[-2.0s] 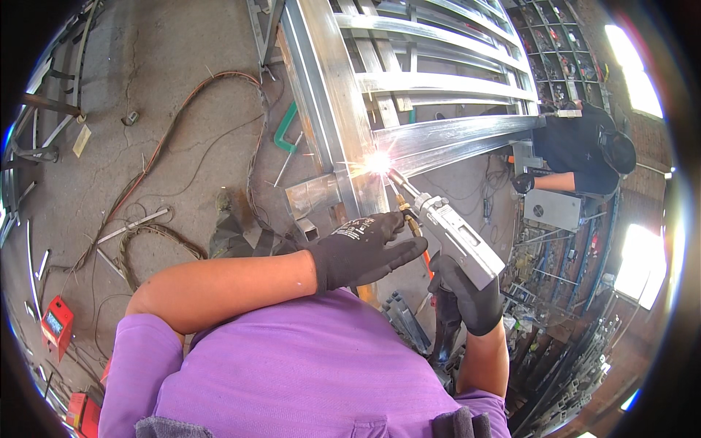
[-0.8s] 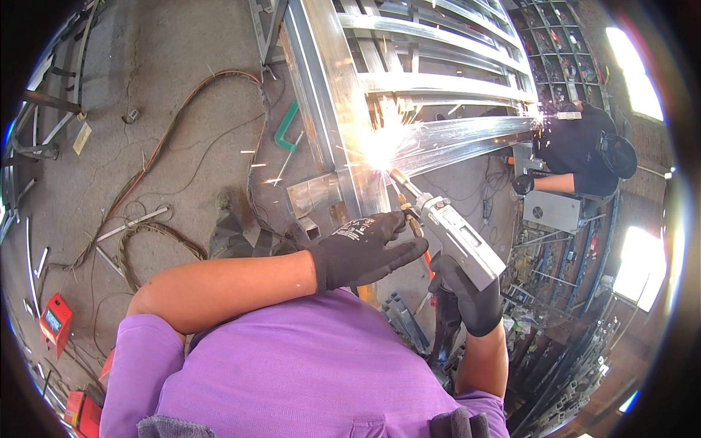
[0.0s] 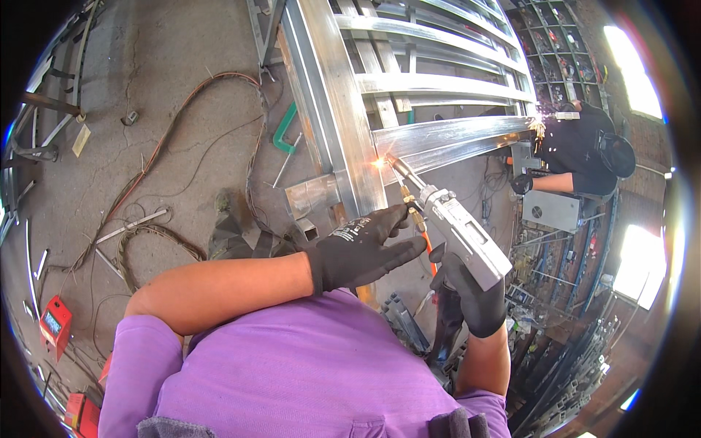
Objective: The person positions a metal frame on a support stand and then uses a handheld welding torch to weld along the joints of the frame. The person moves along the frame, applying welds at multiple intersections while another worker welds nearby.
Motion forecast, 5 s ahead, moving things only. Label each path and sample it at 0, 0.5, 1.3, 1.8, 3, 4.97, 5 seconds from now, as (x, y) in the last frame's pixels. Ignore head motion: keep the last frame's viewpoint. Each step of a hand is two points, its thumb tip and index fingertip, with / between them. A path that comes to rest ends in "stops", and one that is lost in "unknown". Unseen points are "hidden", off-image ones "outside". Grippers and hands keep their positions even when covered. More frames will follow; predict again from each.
silver handheld welding torch: (461, 230) (454, 214) (455, 213) (454, 213) (454, 214) stops
left hand: (422, 245)/(403, 211) (420, 235)/(393, 193) (420, 234)/(396, 200) (420, 238)/(390, 192) (424, 238)/(398, 205) stops
right hand: (447, 259)/(440, 255) (438, 238)/(435, 229) (439, 242)/(436, 229) (439, 242)/(436, 229) (439, 244)/(437, 229) (441, 249)/(437, 244) (441, 250)/(437, 245)

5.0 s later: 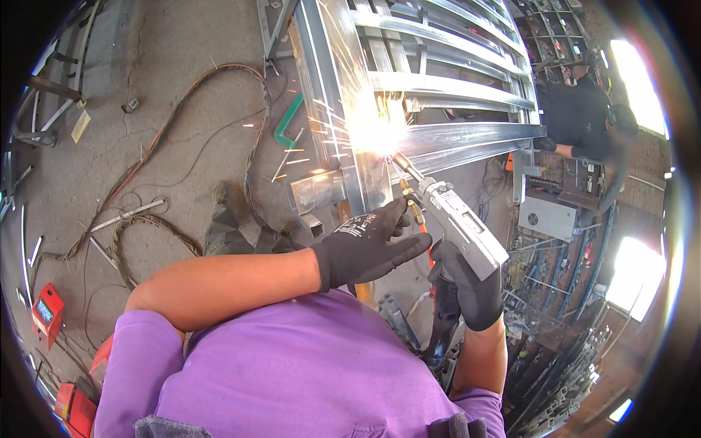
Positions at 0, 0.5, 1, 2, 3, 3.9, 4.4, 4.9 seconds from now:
left hand: (427, 244)/(398, 204) (423, 247)/(396, 201) (422, 247)/(401, 216) (400, 250)/(416, 235) (426, 239)/(403, 200) (426, 240)/(401, 205) (425, 243)/(395, 199) (423, 241)/(401, 217)

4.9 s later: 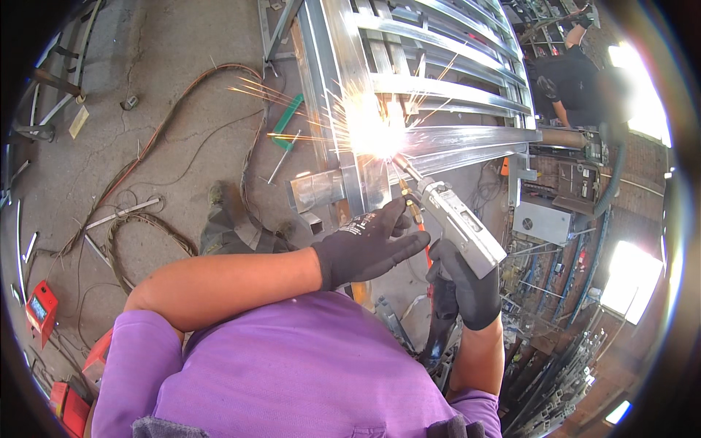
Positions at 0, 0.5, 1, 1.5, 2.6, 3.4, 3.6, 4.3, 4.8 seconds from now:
left hand: (422, 240)/(399, 217) (420, 242)/(401, 220) (426, 245)/(398, 200) (427, 243)/(401, 210) (424, 243)/(402, 231) (424, 246)/(400, 234) (422, 246)/(399, 234) (427, 241)/(400, 197) (428, 240)/(401, 199)

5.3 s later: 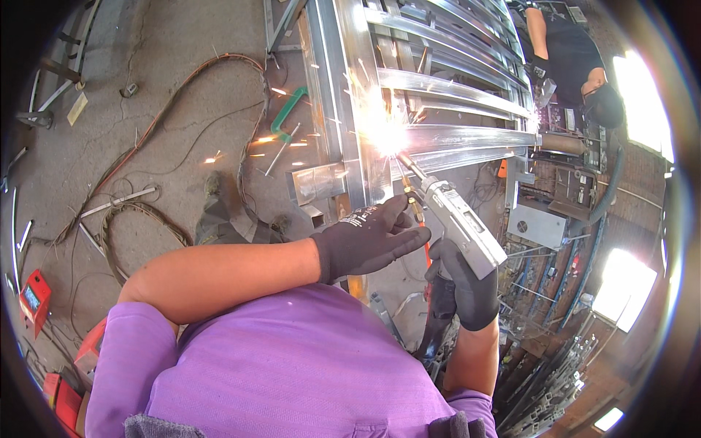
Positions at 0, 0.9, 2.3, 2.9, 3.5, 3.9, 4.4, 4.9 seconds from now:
left hand: (426, 239)/(404, 211) (427, 240)/(404, 230) (424, 241)/(406, 214) (422, 239)/(404, 209) (423, 240)/(403, 228) stops

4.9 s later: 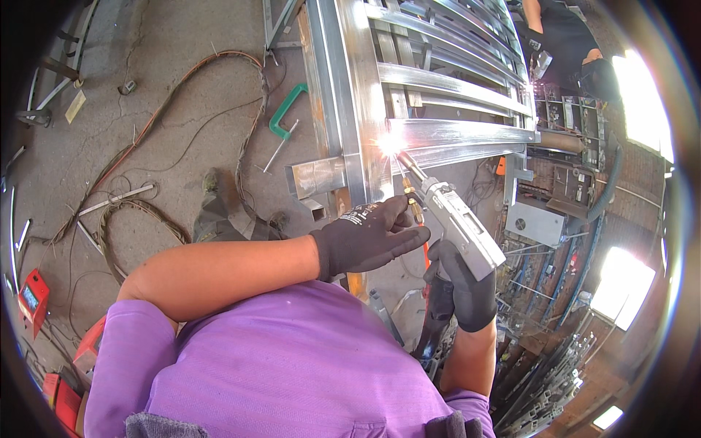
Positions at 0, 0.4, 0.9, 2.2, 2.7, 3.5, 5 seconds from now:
silver handheld welding torch: (459, 222) (459, 224) (459, 225) (460, 226) (460, 226) (458, 228) (358, 90)
left hand: (426, 236)/(403, 226) (425, 239)/(403, 229) (424, 240)/(403, 225) (425, 241)/(404, 226) (424, 241)/(403, 226) (422, 243)/(403, 228) (108, 156)/(114, 162)
right hand: (442, 251)/(437, 250) (442, 253)/(437, 250) (442, 253)/(438, 251) (442, 255)/(436, 253) (441, 258)/(436, 255) (440, 257)/(436, 254) (311, 143)/(332, 87)

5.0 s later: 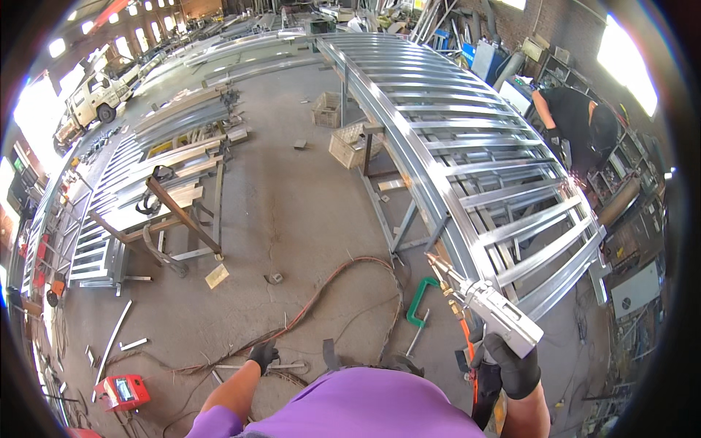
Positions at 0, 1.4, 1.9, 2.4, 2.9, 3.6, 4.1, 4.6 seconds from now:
silver handheld welding torch: (498, 313) (514, 169) (497, 146) (471, 156) (464, 156) (458, 156) stops
left hand: (272, 338)/(274, 343) (368, 134)/(358, 134) (379, 117)/(367, 126) (366, 117)/(350, 122) (359, 133)/(346, 128) (359, 109)/(351, 120) stops
right hand: (489, 338)/(487, 312) (520, 177)/(514, 184) (503, 150)/(499, 159) (482, 161)/(475, 164) (465, 156)/(461, 161) (460, 156)/(454, 160) stops

